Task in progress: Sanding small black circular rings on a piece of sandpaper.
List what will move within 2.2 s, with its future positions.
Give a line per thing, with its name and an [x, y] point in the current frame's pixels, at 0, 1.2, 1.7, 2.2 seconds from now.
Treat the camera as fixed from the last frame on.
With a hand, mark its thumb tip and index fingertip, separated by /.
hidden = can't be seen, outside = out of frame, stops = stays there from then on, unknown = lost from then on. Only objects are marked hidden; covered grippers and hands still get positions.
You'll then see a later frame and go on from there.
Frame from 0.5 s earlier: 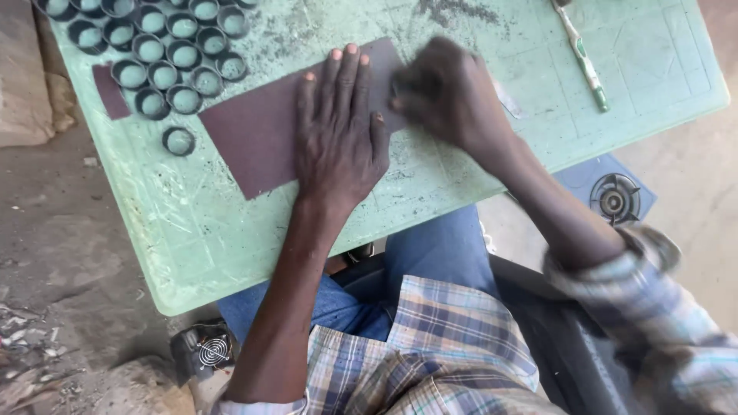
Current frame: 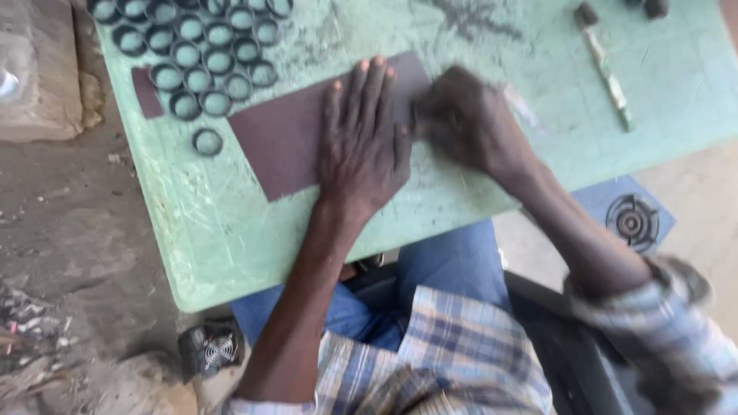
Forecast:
small black ring: [421, 119] [436, 104] [412, 57] hidden
right hand: [417, 122]/[422, 103] [443, 113]/[433, 88] [434, 30]/[433, 21] [391, 57]/[414, 38]

